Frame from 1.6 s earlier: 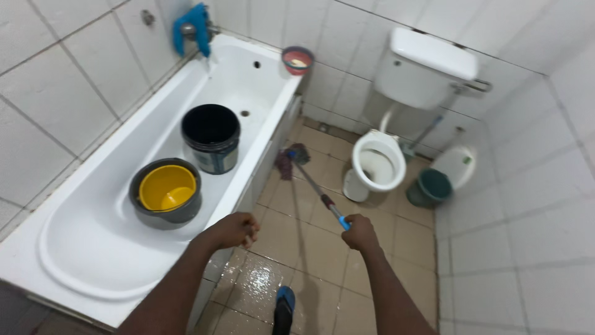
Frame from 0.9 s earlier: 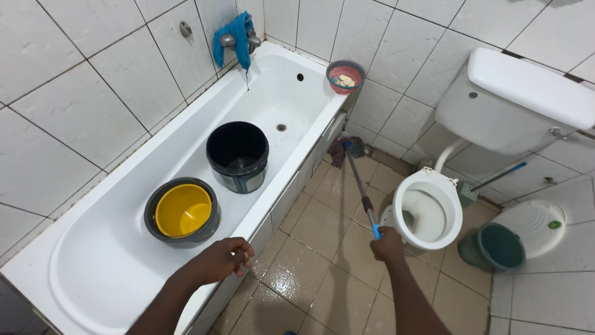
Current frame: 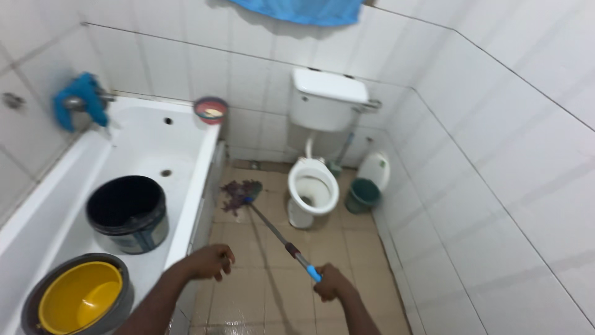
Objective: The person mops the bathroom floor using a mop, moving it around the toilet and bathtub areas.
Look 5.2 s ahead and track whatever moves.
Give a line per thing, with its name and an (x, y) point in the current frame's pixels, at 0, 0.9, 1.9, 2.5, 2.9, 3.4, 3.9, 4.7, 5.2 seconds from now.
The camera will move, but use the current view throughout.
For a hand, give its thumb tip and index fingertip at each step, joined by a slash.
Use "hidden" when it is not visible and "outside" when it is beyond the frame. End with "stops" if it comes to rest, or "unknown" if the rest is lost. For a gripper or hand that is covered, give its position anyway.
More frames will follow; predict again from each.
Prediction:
string mop with metal pole and blue grip: (272, 229) (266, 245) (334, 323) (304, 259) (260, 238) (275, 216) (282, 226) (303, 172) (304, 179)
left hand: (227, 266)/(231, 264) (179, 323)/(187, 322) outside (224, 332)/(227, 329) (194, 300)/(199, 297) (148, 292)/(157, 290) (219, 266)/(224, 266) (239, 270)/(244, 270) (246, 278)/(249, 279)
right hand: (320, 287)/(315, 276) (278, 304)/(278, 276) outside (359, 304)/(350, 293) (265, 256)/(272, 253) (294, 276)/(289, 267) (319, 249)/(305, 239) (328, 191)/(323, 185) (325, 219)/(327, 212)

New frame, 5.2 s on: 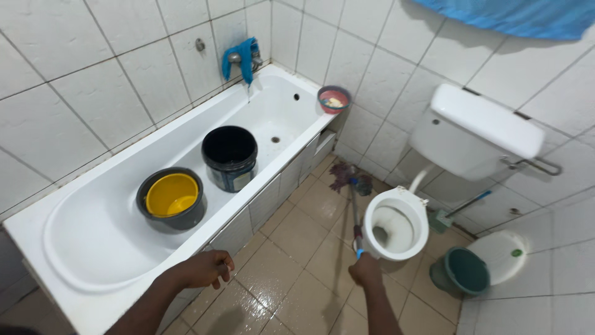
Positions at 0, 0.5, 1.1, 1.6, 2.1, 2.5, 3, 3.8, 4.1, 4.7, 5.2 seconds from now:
string mop with metal pole and blue grip: (355, 210) (328, 287) outside outside outside outside outside outside outside outside outside
left hand: (224, 270)/(229, 273) (204, 331)/(212, 327) outside outside outside outside outside outside outside outside outside
right hand: (355, 267)/(363, 261) outside outside outside outside unknown

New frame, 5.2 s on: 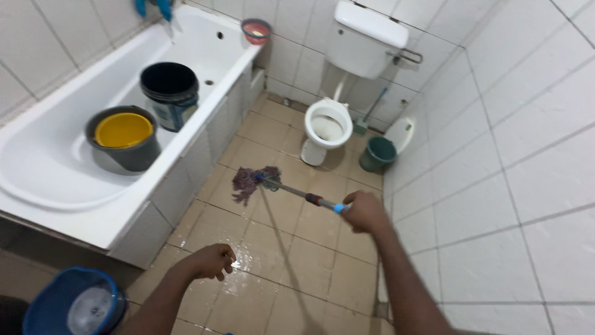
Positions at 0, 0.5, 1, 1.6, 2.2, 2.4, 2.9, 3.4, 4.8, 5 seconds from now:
string mop with metal pole and blue grip: (288, 189) (280, 194) (293, 201) (283, 145) (295, 133) (299, 140) (308, 130) (289, 120) (264, 199) (286, 205)
left hand: (226, 262)/(231, 262) (229, 255)/(232, 256) (242, 245)/(244, 247) (243, 219)/(245, 220) (261, 199)/(262, 200) (267, 195)/(266, 195) (258, 196)/(259, 198) (227, 212)/(228, 214) (216, 270)/(222, 268) (222, 269)/(226, 271)
right hand: (343, 210)/(346, 205) (334, 252)/(330, 241) (378, 223)/(366, 202) (313, 169)/(315, 166) (324, 169)/(325, 170) (336, 173)/(339, 171) (345, 140)/(339, 136) (318, 143)/(317, 136) (278, 253)/(281, 240) (318, 286)/(317, 268)

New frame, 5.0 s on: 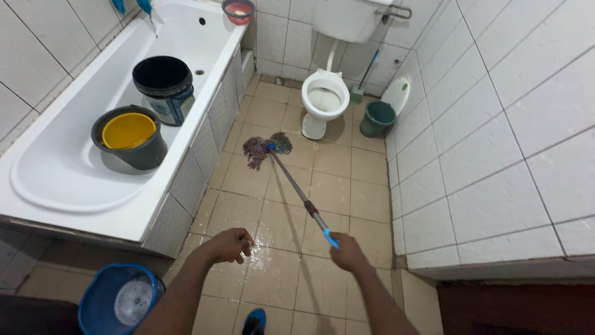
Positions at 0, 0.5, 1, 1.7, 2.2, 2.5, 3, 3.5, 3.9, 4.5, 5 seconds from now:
string mop with metal pole and blue grip: (292, 181) (352, 224) (365, 220) (356, 238) (327, 203) (282, 176) (262, 162) (250, 123) (256, 81) (261, 56) (248, 82)
left hand: (246, 245)/(249, 247) (311, 257)/(310, 258) (280, 290)/(279, 289) (296, 292)/(295, 291) (266, 264)/(267, 264) (225, 255)/(228, 254) (203, 226)/(206, 227) (202, 186)/(207, 187) (197, 140)/(203, 142) (188, 113)/(193, 118) (158, 130)/(164, 132)
right hand: (334, 246)/(330, 232) (467, 262)/(447, 247) (462, 228)/(454, 218) (471, 265)/(446, 247) (429, 223)/(414, 212) (347, 198)/(344, 189) (319, 185)/(316, 176) (293, 150)/(289, 143) (293, 101)/(292, 98) (286, 74)/(289, 73) (277, 118)/(278, 116)

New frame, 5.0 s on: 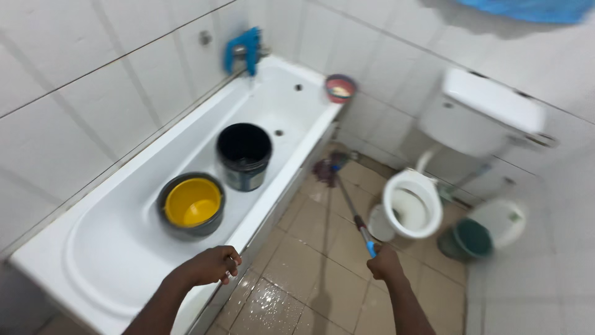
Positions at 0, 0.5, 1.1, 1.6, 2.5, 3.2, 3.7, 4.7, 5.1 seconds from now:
string mop with metal pole and blue grip: (347, 196) (327, 291) (306, 297) (320, 306) (300, 270) (314, 286) (328, 223) (370, 157) (369, 183)
left hand: (230, 266)/(236, 264) (251, 276)/(254, 277) (223, 324)/(227, 325) (254, 334)/outside (223, 318)/(230, 318) (243, 301)/(248, 300) (252, 266)/(257, 269) (263, 239)/(266, 243) (255, 274)/(258, 278)
right hand: (371, 262)/(372, 253) outside outside outside outside/(332, 328) outside (377, 294)/(374, 272) (383, 201)/(390, 193) (393, 240)/(393, 231)

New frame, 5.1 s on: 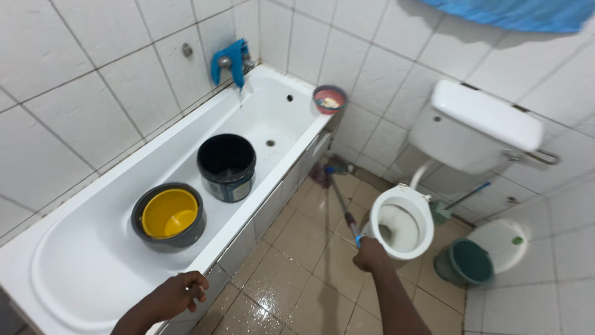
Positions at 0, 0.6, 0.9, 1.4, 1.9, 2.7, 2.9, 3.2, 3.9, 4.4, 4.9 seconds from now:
string mop with metal pole and blue grip: (339, 196) outside outside outside outside outside outside outside outside outside outside
left hand: (200, 286)/(204, 291) outside outside outside outside outside outside outside outside outside outside
right hand: (360, 258)/(362, 248) outside outside outside outside outside outside outside unknown

